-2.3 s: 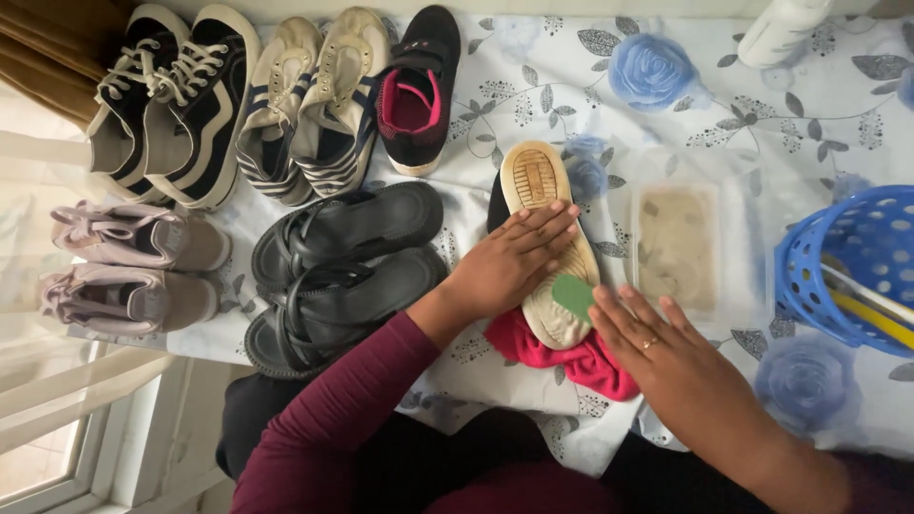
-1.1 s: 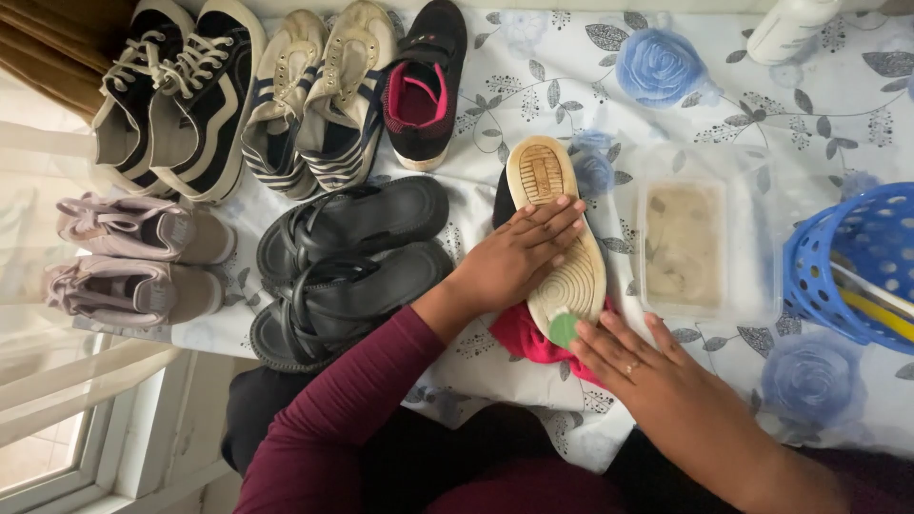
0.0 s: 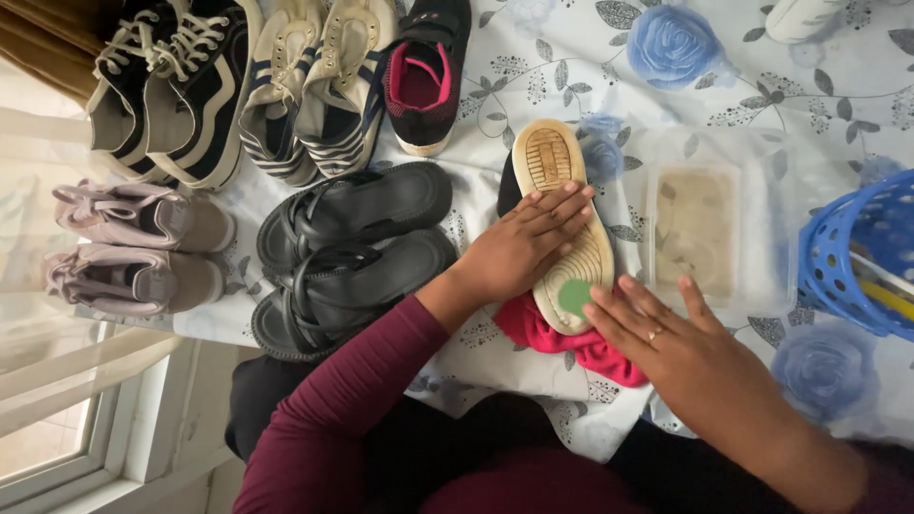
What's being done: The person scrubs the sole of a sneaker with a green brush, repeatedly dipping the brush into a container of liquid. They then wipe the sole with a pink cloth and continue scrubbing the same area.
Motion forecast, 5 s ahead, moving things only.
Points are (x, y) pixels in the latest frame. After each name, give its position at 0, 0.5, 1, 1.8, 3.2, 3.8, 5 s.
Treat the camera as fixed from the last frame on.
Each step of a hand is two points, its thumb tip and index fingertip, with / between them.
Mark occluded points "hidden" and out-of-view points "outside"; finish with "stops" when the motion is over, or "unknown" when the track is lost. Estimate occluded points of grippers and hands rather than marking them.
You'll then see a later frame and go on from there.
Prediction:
green scrub brush: (581, 300) (591, 306) (608, 308) (609, 320) (584, 302) (589, 316) (652, 313)
right hand: (669, 349)/(588, 311) (690, 333)/(598, 319) (707, 312)/(607, 319) (703, 322)/(610, 325) (647, 361)/(589, 317) (649, 379)/(595, 328) (692, 374)/(661, 311)

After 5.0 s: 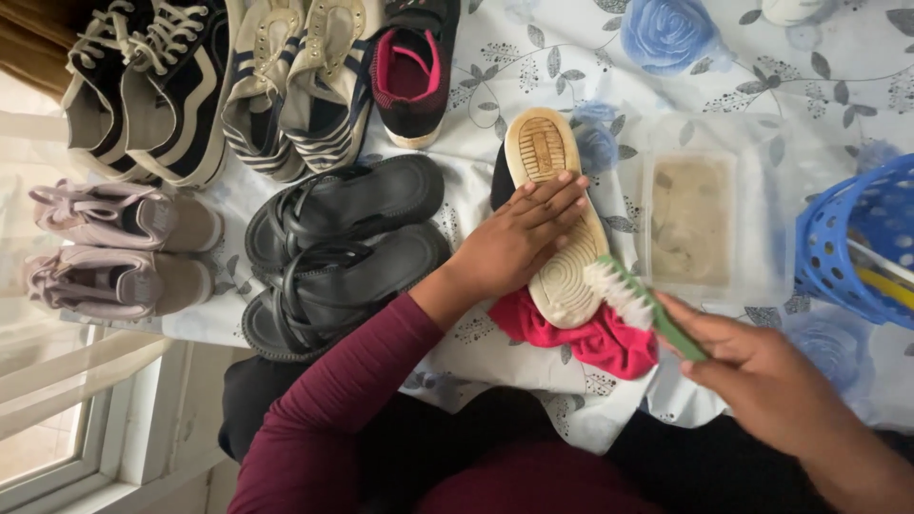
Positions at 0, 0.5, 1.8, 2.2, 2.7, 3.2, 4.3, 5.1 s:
green scrub brush: (646, 307) (713, 218) (690, 214) (689, 226) (703, 233) (697, 236) (600, 244) (564, 271)
left hand: (565, 241)/(587, 201) (623, 311)/(652, 262) (631, 339)/(657, 284) (631, 344)/(657, 293) (637, 364)/(664, 313) (637, 372)/(665, 326) (549, 222)/(571, 181) (527, 218)/(567, 183)
right hand: (686, 368)/(655, 304) (738, 277)/(721, 225) (718, 248)/(707, 225) (714, 266)/(704, 248) (734, 265)/(728, 245) (726, 277)/(710, 242) (669, 324)/(609, 268) (643, 334)/(570, 291)

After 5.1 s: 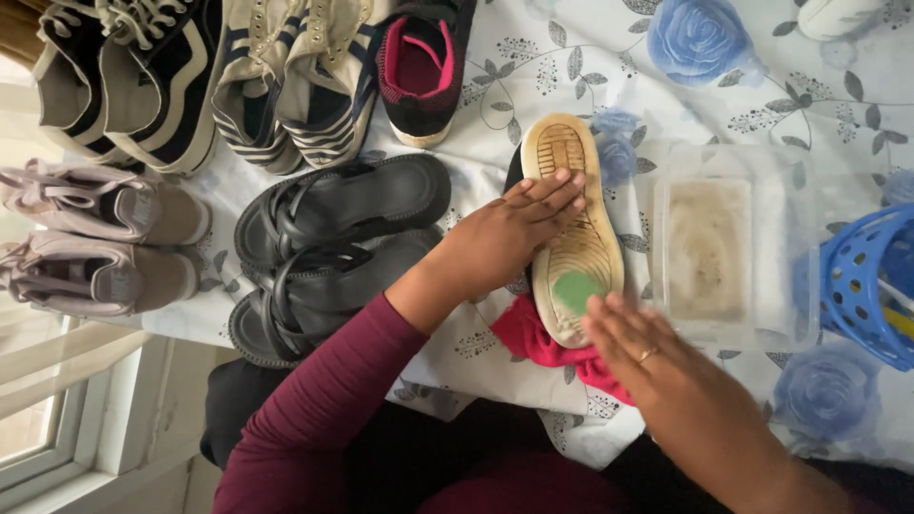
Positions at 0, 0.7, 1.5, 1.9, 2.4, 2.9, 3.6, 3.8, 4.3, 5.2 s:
green scrub brush: (578, 294) (599, 265) (563, 283) (559, 282) (543, 276) (547, 266) (558, 258) (554, 289) (558, 251) (556, 279)
right hand: (657, 366)/(585, 318) (660, 326)/(607, 285) (656, 337)/(572, 295) (656, 326)/(571, 290) (654, 310)/(553, 282) (659, 293)/(559, 275) (669, 303)/(567, 273) (676, 310)/(565, 292) (681, 291)/(567, 263) (689, 313)/(568, 287)

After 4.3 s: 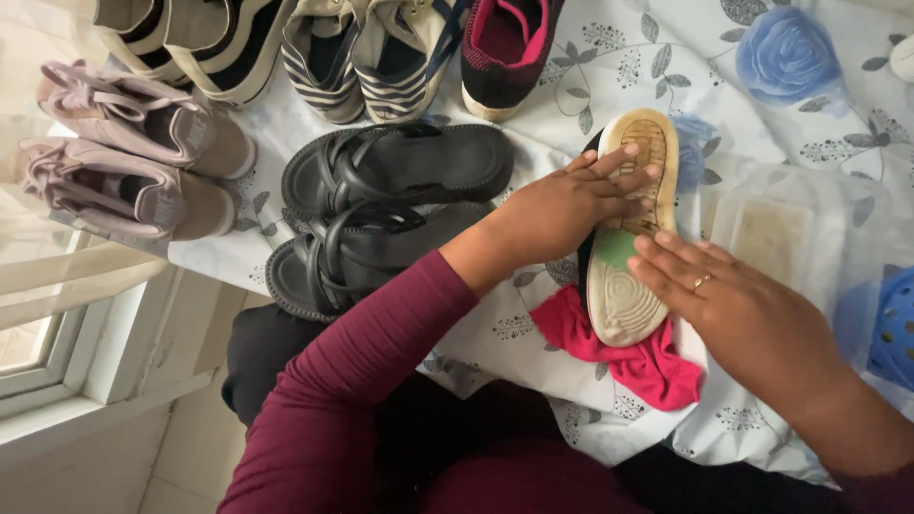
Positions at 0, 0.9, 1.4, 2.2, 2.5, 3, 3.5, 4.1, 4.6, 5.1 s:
green scrub brush: (620, 250) (612, 278) (623, 258) (619, 254) (634, 295) (637, 301) (649, 297) (637, 324) (663, 286) (672, 283)
left hand: (599, 217)/(647, 213) (601, 212)/(649, 209) (602, 215)/(649, 211) (601, 215)/(649, 211) (613, 220)/(650, 213) (621, 235)/(651, 212) stops
right hand: (741, 308)/(632, 263) (743, 331)/(628, 287) (730, 307)/(637, 274) (722, 312)/(634, 272) (723, 357)/(650, 310) (717, 379)/(650, 321) (673, 381)/(652, 320) (647, 395)/(636, 342) (657, 367)/(659, 306) (653, 371)/(671, 298)

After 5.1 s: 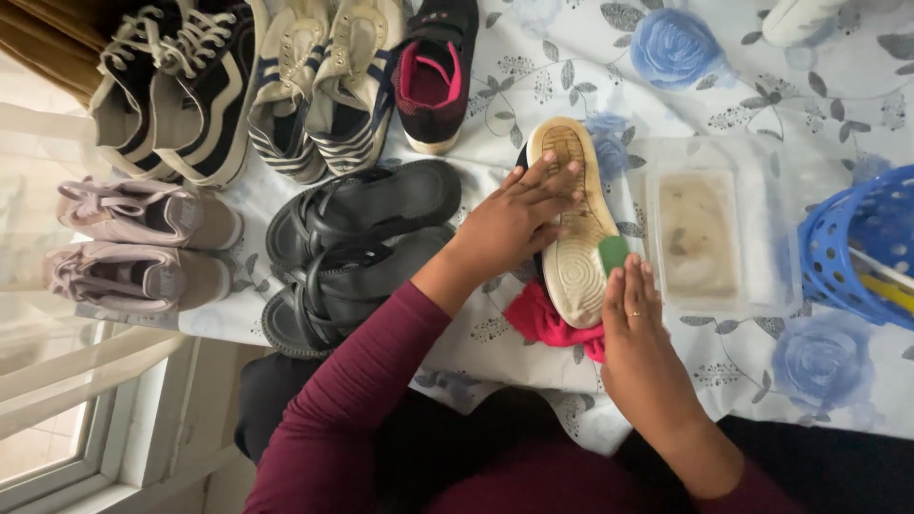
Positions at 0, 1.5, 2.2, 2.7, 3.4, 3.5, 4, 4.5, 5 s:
green scrub brush: (614, 257) (602, 235) (603, 230) (614, 262) (605, 293) (606, 265) (618, 293) (623, 302) (620, 285)
right hand: (619, 341)/(613, 270) (616, 311)/(603, 254) (623, 311)/(609, 247) (626, 346)/(615, 280) (633, 362)/(611, 307) (620, 343)/(609, 284) (645, 361)/(620, 307) (655, 369)/(626, 317) (646, 355)/(619, 301)

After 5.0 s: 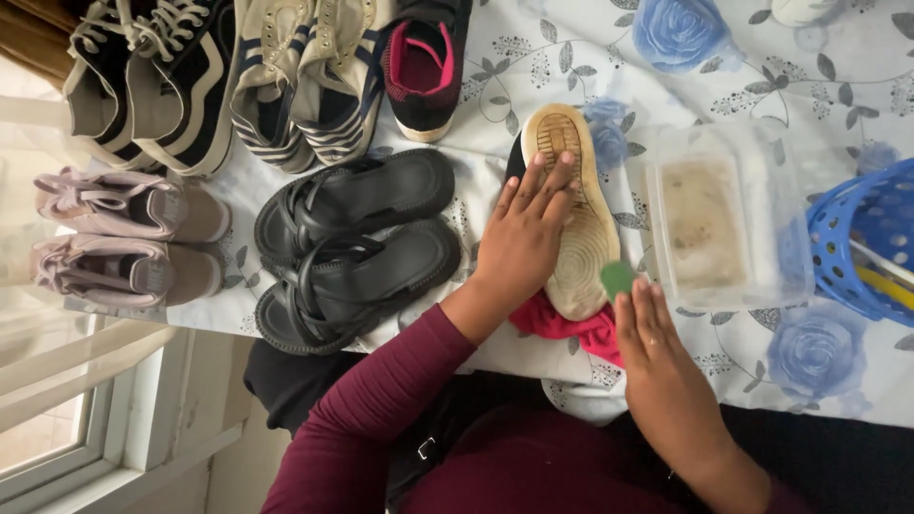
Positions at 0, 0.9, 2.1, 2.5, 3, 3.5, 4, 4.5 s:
green scrub brush: (617, 281) (704, 257) (745, 269) stops
pink cloth: (571, 327) (571, 327) (621, 324) (625, 293) (617, 281) (587, 261) (587, 305) (587, 304)
left hand: (567, 216)/(573, 191) (670, 330)/(673, 243) (560, 317)/(550, 319) (568, 314)/(557, 317) (583, 315)/(561, 273) (568, 317)/(559, 280) (549, 335)/(540, 253) (559, 335)/(556, 263)
right hand: (642, 351)/(616, 298) (721, 310)/(715, 273) (643, 330)/(630, 326) (610, 337)/(603, 312) (600, 292)/(619, 275) (558, 274)/(566, 273) (578, 327)/(568, 324) (589, 309)/(581, 308)

